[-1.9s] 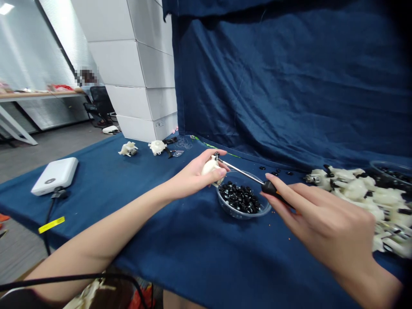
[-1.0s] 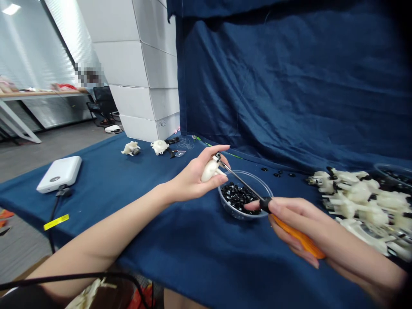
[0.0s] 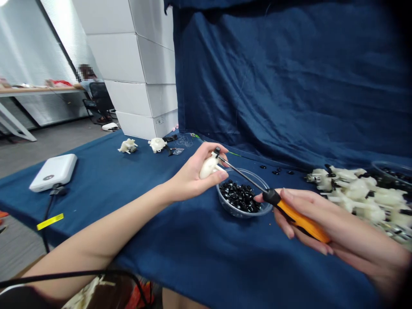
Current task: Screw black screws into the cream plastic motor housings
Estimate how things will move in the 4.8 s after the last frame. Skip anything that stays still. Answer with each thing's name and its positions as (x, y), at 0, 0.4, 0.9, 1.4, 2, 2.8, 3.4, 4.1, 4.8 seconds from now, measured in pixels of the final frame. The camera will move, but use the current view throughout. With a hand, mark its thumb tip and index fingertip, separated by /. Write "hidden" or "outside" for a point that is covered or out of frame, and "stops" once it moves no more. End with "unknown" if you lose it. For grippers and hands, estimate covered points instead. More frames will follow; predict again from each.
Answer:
orange and black screwdriver: (272, 197) (275, 187) (270, 199) (269, 192) (268, 200) (268, 190) (268, 191) (267, 190) (297, 204)
cream plastic motor housing: (210, 167) (212, 168) (210, 168) (209, 165) (206, 167) (211, 168) (211, 167) (206, 176) (231, 209)
left hand: (230, 177)/(226, 152) (231, 175)/(228, 150) (229, 180)/(228, 148) (226, 176)/(229, 141) (226, 183)/(229, 136) (228, 177)/(231, 146) (227, 177)/(228, 141) (230, 166)/(224, 164) (244, 177)/(249, 191)
right hand: (274, 193)/(281, 224) (276, 197)/(272, 175) (268, 198)/(256, 205) (266, 196)/(264, 206) (271, 195)/(256, 215) (269, 197)/(273, 209) (266, 194)/(263, 196) (273, 198)/(270, 177) (251, 204)/(252, 189)

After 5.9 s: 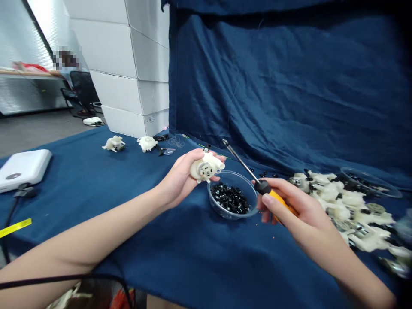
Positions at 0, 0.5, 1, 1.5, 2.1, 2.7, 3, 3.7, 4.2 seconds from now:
orange and black screwdriver: (262, 187) (254, 198) (255, 199) (254, 199) (260, 207) (258, 197) (277, 189) (277, 214) (272, 225)
cream plastic motor housing: (206, 167) (209, 168) (209, 169) (205, 167) (204, 171) (206, 170) (209, 172) (225, 227) (215, 236)
left hand: (209, 150)/(215, 156) (212, 157)/(220, 156) (210, 158)/(218, 156) (211, 159)/(217, 154) (213, 168)/(217, 160) (213, 162)/(212, 156) (215, 150)/(206, 158) (245, 192)/(238, 205) (243, 208)/(236, 206)
right hand: (263, 196)/(253, 189) (255, 202)/(238, 195) (257, 203)/(241, 196) (256, 206)/(241, 204) (261, 206)/(261, 239) (257, 207)/(249, 187) (265, 193)/(261, 188) (241, 221)/(243, 213) (237, 230)/(238, 227)

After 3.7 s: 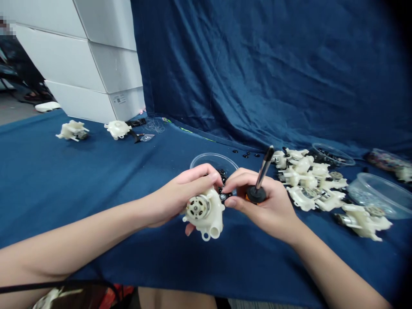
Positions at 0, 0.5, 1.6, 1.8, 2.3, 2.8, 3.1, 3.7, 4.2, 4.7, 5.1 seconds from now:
orange and black screwdriver: (256, 193) (251, 205) (252, 183) (243, 173) (235, 180) (233, 183) (233, 184) (227, 177) (236, 185) (241, 186) (227, 172)
cream plastic motor housing: (205, 213) (194, 224) (202, 187) (197, 171) (184, 162) (186, 160) (186, 157) (186, 162) stops
left hand: (225, 175)/(218, 188) (223, 191)/(216, 189) (207, 154)/(208, 163) (197, 143)/(211, 155) (187, 144)/(198, 143) (190, 150)/(199, 144) (194, 152)/(198, 146) (197, 158)/(196, 143) (198, 160)/(198, 143) (199, 163)/(200, 148) (198, 157)/(196, 146)
right hand: (221, 204)/(223, 196) (217, 214)/(217, 211) (229, 189)/(233, 172) (239, 178)/(237, 168) (237, 188)/(223, 169) (237, 190)/(222, 172) (235, 190)/(221, 173) (240, 193)/(224, 172) (235, 191)/(221, 175) (237, 190)/(224, 176) (240, 187)/(225, 170)

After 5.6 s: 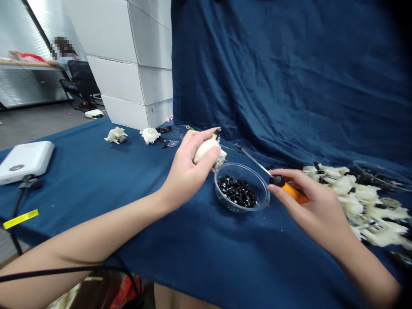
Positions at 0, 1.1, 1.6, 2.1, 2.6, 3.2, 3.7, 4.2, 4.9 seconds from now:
orange and black screwdriver: (277, 180) (282, 209) (279, 209) (282, 212) outside outside (309, 163) (296, 162) (270, 172)
cream plastic motor housing: (210, 154) (225, 210) (227, 212) (232, 214) (384, 226) hidden hidden hidden hidden
cream plastic motor housing: (150, 135) (150, 135) (150, 135) (150, 135) (150, 135) (150, 135) (150, 135) (150, 130) (202, 139)
left hand: (225, 153)/(222, 135) (240, 186)/(246, 193) (250, 191)/(239, 187) (247, 179)/(238, 182) (210, 139)/(209, 145) (210, 150)/(209, 152) (208, 149)/(205, 154) (163, 135)/(148, 123) (205, 150)/(204, 130)
right hand: (269, 188)/(267, 176) (250, 209)/(249, 203) (242, 220)/(244, 204) (249, 212)/(251, 207) outside outside (297, 166)/(308, 160) (287, 164)/(295, 158) (265, 170)/(270, 164)

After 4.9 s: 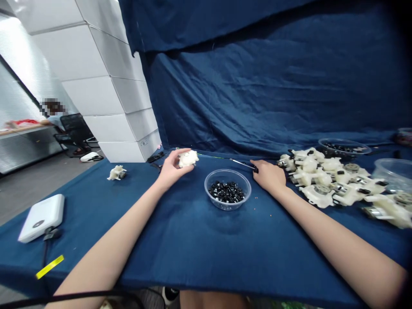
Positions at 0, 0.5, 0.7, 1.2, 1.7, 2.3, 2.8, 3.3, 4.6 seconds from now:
orange and black screwdriver: (255, 169) (255, 172) (255, 169) (263, 163) (258, 175) (256, 178) (254, 181) (253, 184) (252, 195)
cream plastic motor housing: (188, 159) (198, 159) (199, 161) (203, 165) (213, 174) (216, 185) (217, 188) (221, 195) (220, 205)
small black fitting with screw: hidden hidden hidden hidden (235, 176) (233, 179) (231, 180) (230, 182) (227, 188)
left hand: (192, 167)/(188, 151) (195, 155)/(205, 156) (194, 155)/(205, 157) (196, 159)/(205, 151) (218, 182)/(218, 159) (230, 197)/(222, 171) (232, 204)/(226, 177) (227, 188)/(221, 183) (227, 186)/(226, 194)
right hand: (250, 169)/(253, 162) (251, 173)/(253, 167) (251, 172)/(254, 167) (251, 161)/(249, 159) (233, 179)/(237, 174) (233, 179)/(234, 177) (233, 181)/(231, 178) (231, 185)/(228, 178) (233, 190)/(222, 184)

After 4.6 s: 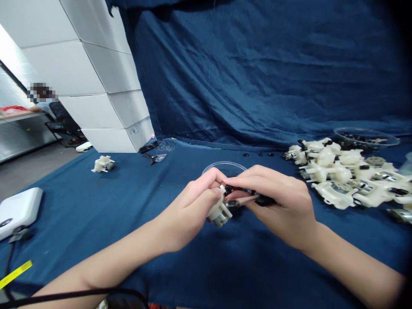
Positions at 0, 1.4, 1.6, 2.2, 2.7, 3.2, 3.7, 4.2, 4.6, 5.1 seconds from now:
orange and black screwdriver: (264, 200) (231, 174) (231, 177) (237, 180) (246, 182) (242, 178) (247, 177) (233, 178) (233, 178) (244, 177)
cream plastic motor housing: (218, 209) (193, 177) (195, 179) (196, 179) (198, 179) (194, 172) stops
small black fitting with screw: (229, 189) (193, 159) (196, 160) stops
left hand: (228, 186)/(226, 196) (194, 156)/(193, 162) (197, 156)/(197, 164) (198, 156)/(197, 163) (199, 156)/(197, 164) (212, 165)/(208, 155) (213, 164)/(211, 159) (212, 171)/(211, 157) stops
right hand: (236, 191)/(222, 185) (250, 190)/(230, 173) (252, 190)/(233, 174) (254, 191)/(232, 175) (258, 190)/(231, 178) (254, 187)/(234, 173) (260, 187)/(238, 176) (251, 191)/(233, 176) (251, 190)/(232, 175) (260, 188)/(237, 174)

